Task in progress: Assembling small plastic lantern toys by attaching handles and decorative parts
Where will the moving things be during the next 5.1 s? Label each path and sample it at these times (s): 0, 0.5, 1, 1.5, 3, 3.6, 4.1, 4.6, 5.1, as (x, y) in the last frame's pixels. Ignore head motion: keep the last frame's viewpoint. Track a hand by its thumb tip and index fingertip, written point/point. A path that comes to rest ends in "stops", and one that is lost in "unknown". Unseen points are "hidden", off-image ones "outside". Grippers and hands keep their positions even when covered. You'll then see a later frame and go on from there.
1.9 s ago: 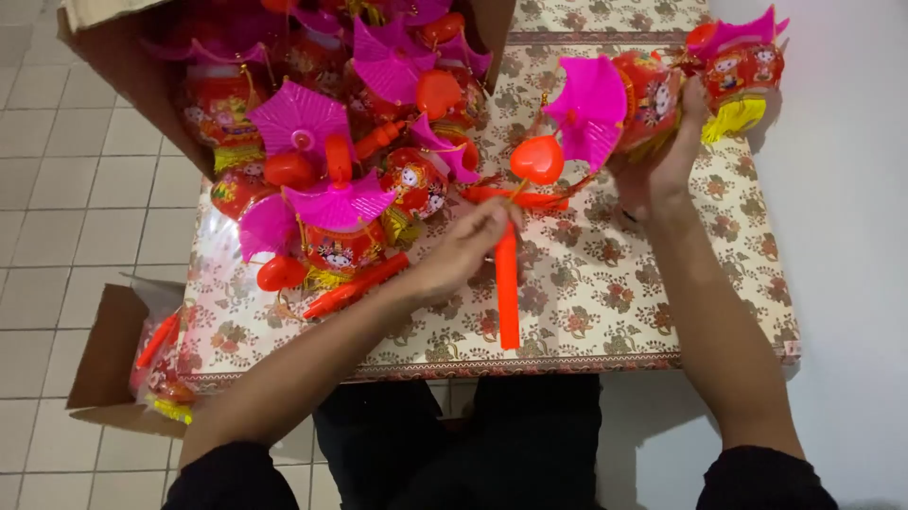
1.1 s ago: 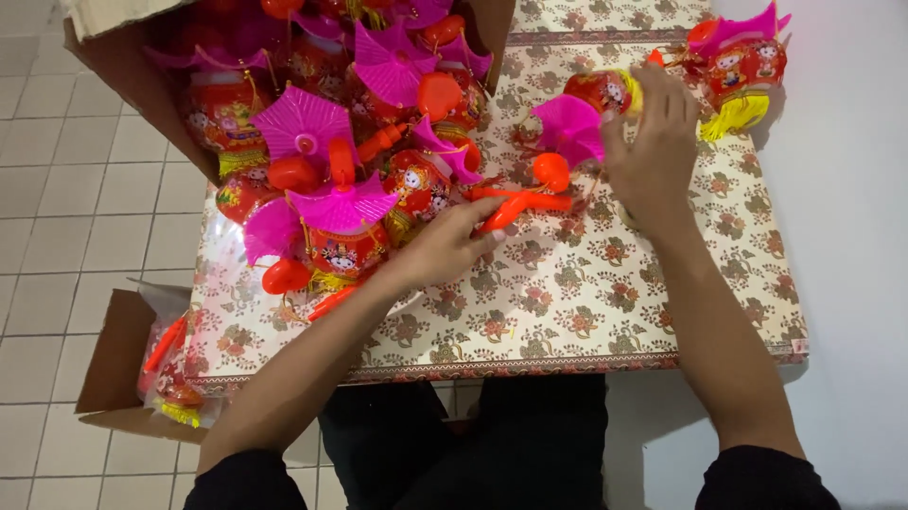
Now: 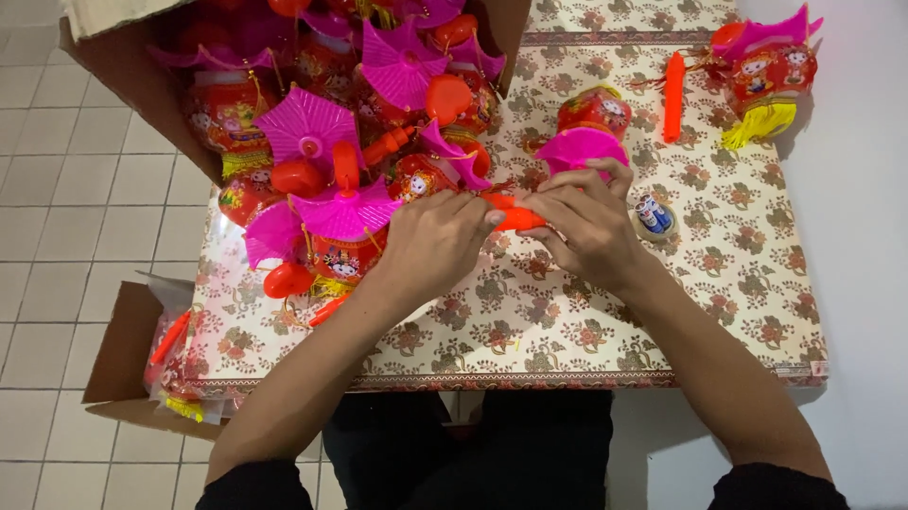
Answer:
small orange handle cap: (528, 218) (533, 212) (536, 220) (534, 222) (530, 221) (544, 216) (531, 240) (519, 261) (519, 261)
blue and white battery: (648, 215) (648, 215) (648, 215) (648, 215) (648, 215) (648, 215) (648, 215) (620, 215) (591, 215)
blue and white battery: (658, 213) (658, 213) (658, 213) (658, 213) (658, 213) (658, 213) (658, 213) (627, 220) (597, 227)
left hand: (499, 218)/(480, 222) (506, 223)/(497, 199) (514, 237)/(507, 210) (511, 243)/(505, 206) (510, 229)/(507, 203) (508, 224)/(507, 195) (519, 239)/(515, 214) (508, 221)/(520, 206) (517, 230)/(523, 202)
right hand: (518, 230)/(524, 204) (520, 225)/(529, 200) (522, 226)/(527, 207) (523, 229)/(526, 208) (524, 226)/(528, 207) (529, 221)/(536, 203) (512, 252)/(525, 246) (621, 216)/(669, 207) (667, 202)/(676, 220)

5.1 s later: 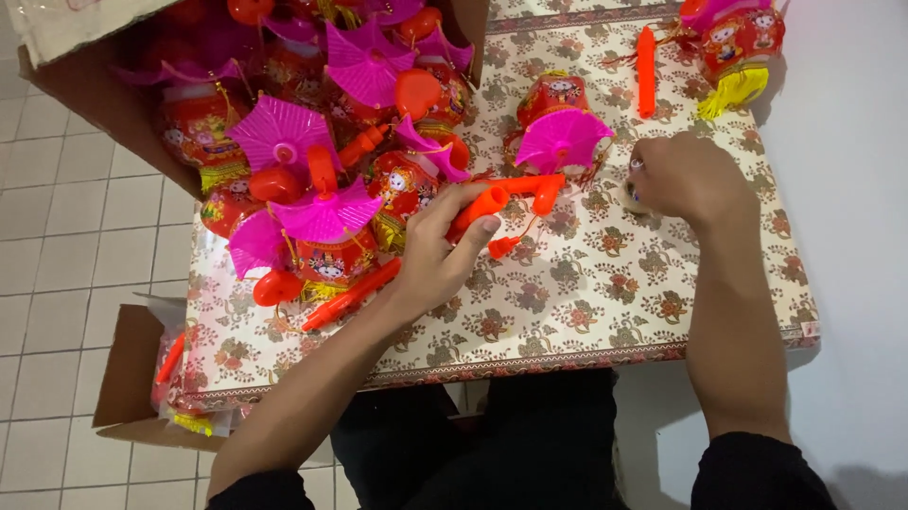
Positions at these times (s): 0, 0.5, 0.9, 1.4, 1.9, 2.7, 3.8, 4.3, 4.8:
small orange handle cap: (502, 246) (502, 246) (502, 246) (502, 246) (502, 246) (512, 207) (516, 217) (526, 203) (526, 198)
blue and white battery: (570, 196) (542, 198) (521, 211) hidden hidden hidden hidden hidden hidden
blue and white battery: (577, 208) (548, 217) (526, 228) (550, 210) (526, 212) hidden hidden hidden hidden
left hand: (494, 217)/(499, 189) (502, 220)/(505, 188) (503, 227)/(508, 194) (504, 227)/(507, 195) (511, 231)/(513, 200) (504, 219)/(493, 218) (500, 233)/(500, 210) (497, 226)/(495, 206) (495, 215)/(503, 196)
right hand: (646, 177)/(656, 194) (548, 212)/(543, 196) (523, 222)/(514, 200) (554, 216)/(576, 178) (526, 226)/(538, 213) (509, 220)/(507, 203) (517, 229)/(509, 210) (527, 216)/(523, 196) (525, 214)/(519, 198)

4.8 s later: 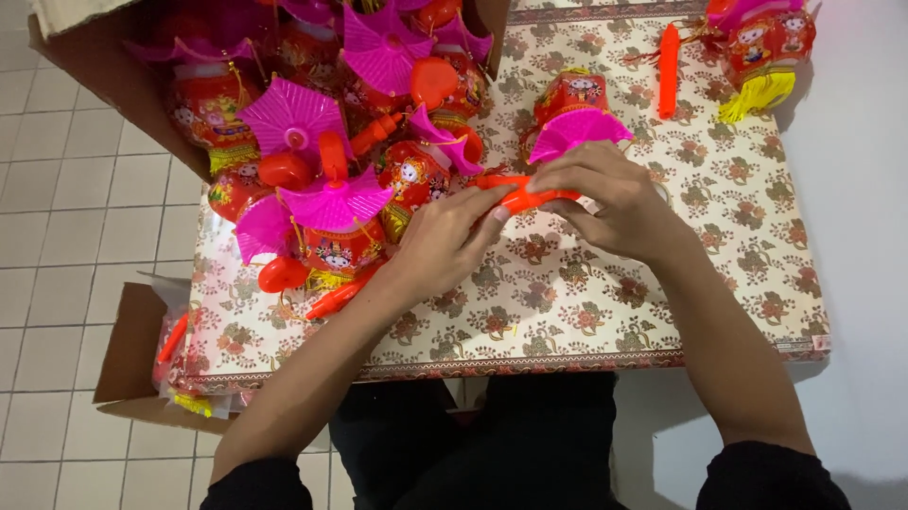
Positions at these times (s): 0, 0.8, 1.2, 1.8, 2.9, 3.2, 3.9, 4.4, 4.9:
red lantern with pink roof and yellow tassel: (575, 113) (575, 113) (575, 113) (575, 113) (575, 113) (575, 113) (575, 113) (575, 113) (570, 141)
small orange handle cap: (539, 195) (546, 195) (546, 192) (546, 195) (543, 191) (542, 194) (540, 203) (538, 203) (522, 178)
left hand: (507, 211)/(515, 192) (507, 216)/(514, 199) (502, 223)/(502, 189) (508, 228)/(507, 195) (505, 224)/(495, 198) (504, 215)/(504, 206) (505, 232)/(499, 214) (514, 224)/(510, 222) (512, 232)/(501, 174)
right hand: (537, 212)/(532, 195) (543, 207)/(541, 188) (543, 203)/(542, 183) (545, 204)/(543, 186) (540, 204)/(539, 183) (536, 208)/(534, 187) (530, 203)/(548, 195) (527, 203)/(537, 190) (627, 148)/(593, 141)

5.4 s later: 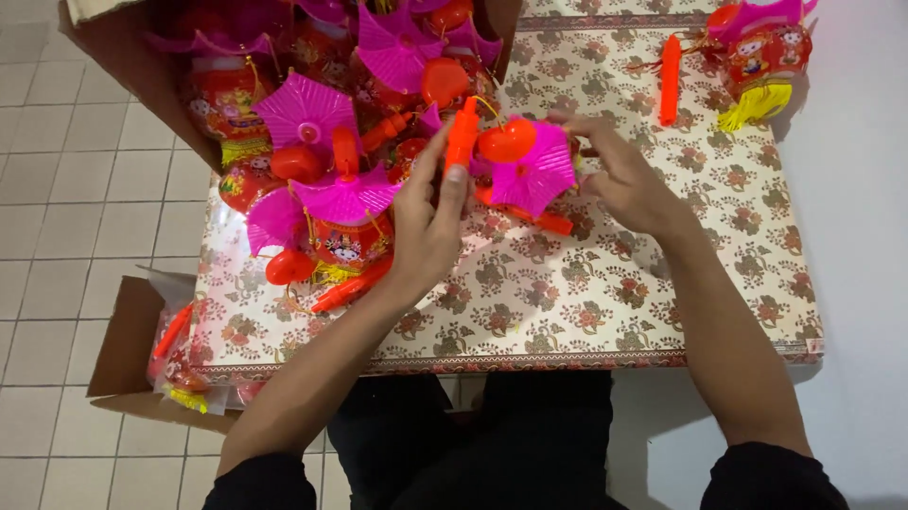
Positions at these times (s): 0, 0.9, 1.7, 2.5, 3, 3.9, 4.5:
red lantern with pink roof and yellow tassel: (542, 163) (562, 158) (550, 171) (550, 170) (583, 123) (575, 137) (581, 129)
orange plastic handle tube: (458, 150) (464, 153) (470, 159) (476, 160) (480, 166) (490, 190) (508, 199)
small orange handle cap: (468, 113) (473, 116) (481, 126) (485, 128) (494, 137) (520, 187) (530, 200)
left hand: (454, 172)/(455, 127) (456, 168)/(467, 132) (450, 169)/(473, 140) (461, 170)/(482, 141) (479, 178)/(484, 146) (489, 191)/(497, 176) (500, 200)/(501, 184)
right hand: (584, 185)/(554, 135) (600, 147)/(562, 136) (590, 161)/(565, 135) (581, 162)/(565, 145) (555, 156)/(604, 91) (610, 152)/(583, 141) (515, 210)/(522, 182)

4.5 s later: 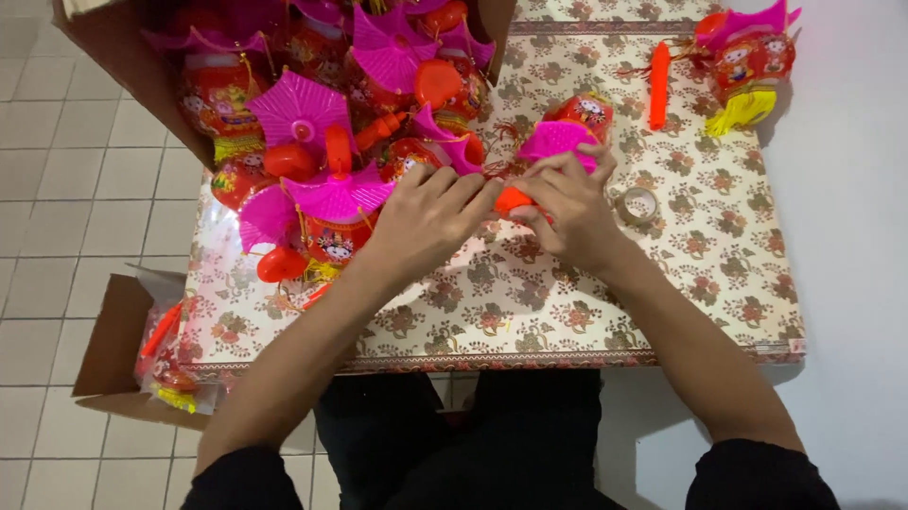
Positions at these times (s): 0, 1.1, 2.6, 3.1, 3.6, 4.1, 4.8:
orange plastic handle tube: (499, 201) (489, 206) (482, 210) (486, 208) (486, 211) (478, 223) (489, 213)
small orange handle cap: (521, 203) (517, 205) hidden hidden hidden (537, 193) (538, 257)
left hand: (491, 202)/(492, 187) (489, 220)/(488, 197) (499, 231)/(495, 188) (490, 218)/(486, 201) (492, 225)/(489, 208) (481, 202)/(498, 196) (497, 223)/(495, 202)
right hand: (506, 213)/(513, 184) (506, 216)/(509, 190) (500, 216)/(503, 208) (505, 210)/(504, 201) (507, 204)/(505, 205) (532, 180)/(533, 177) (533, 206)/(530, 192)

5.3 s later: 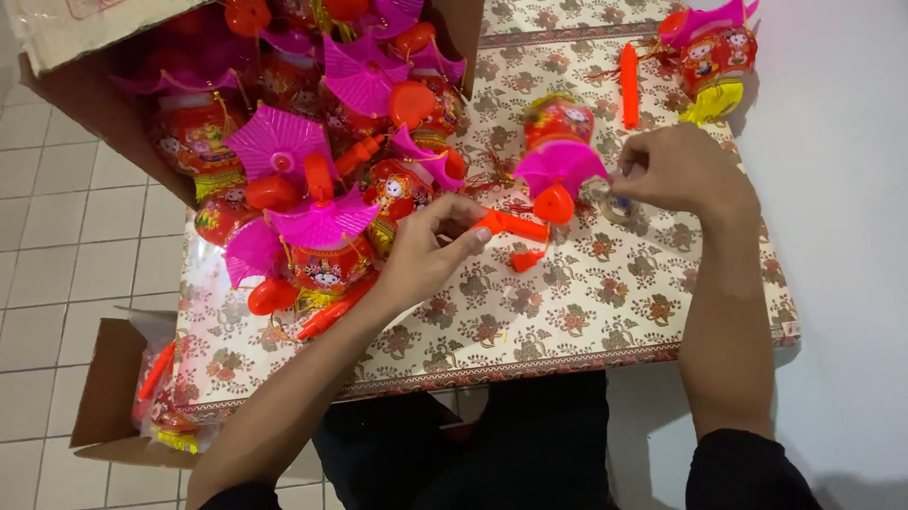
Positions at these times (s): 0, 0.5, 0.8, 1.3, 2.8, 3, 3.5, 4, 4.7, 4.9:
orange plastic handle tube: (482, 227) (482, 230) (462, 221) (434, 210) (469, 218) (470, 218) (482, 225) (482, 229) (475, 236) (468, 234)
small orange handle cap: (525, 261) (525, 261) (525, 261) (525, 261) (525, 261) (525, 261) (523, 224) (517, 221) (508, 227) (507, 223)
left hand: (485, 232)/(484, 220) (482, 232)/(488, 216) (477, 226)/(479, 214) (458, 224)/(475, 229) (481, 222)/(482, 203) (480, 223)/(482, 204) (485, 230)/(492, 216) (481, 223)/(493, 217) (489, 241)/(491, 220) (488, 243)/(483, 214)
right hand: (623, 185)/(628, 191) (617, 138)/(619, 142) (499, 206)/(473, 204) (496, 224)/(469, 220) (611, 198)/(637, 196) (561, 265)/(548, 249) (533, 242)/(525, 227) (521, 232)/(510, 213) (511, 237)/(510, 222) (511, 235)/(510, 216)

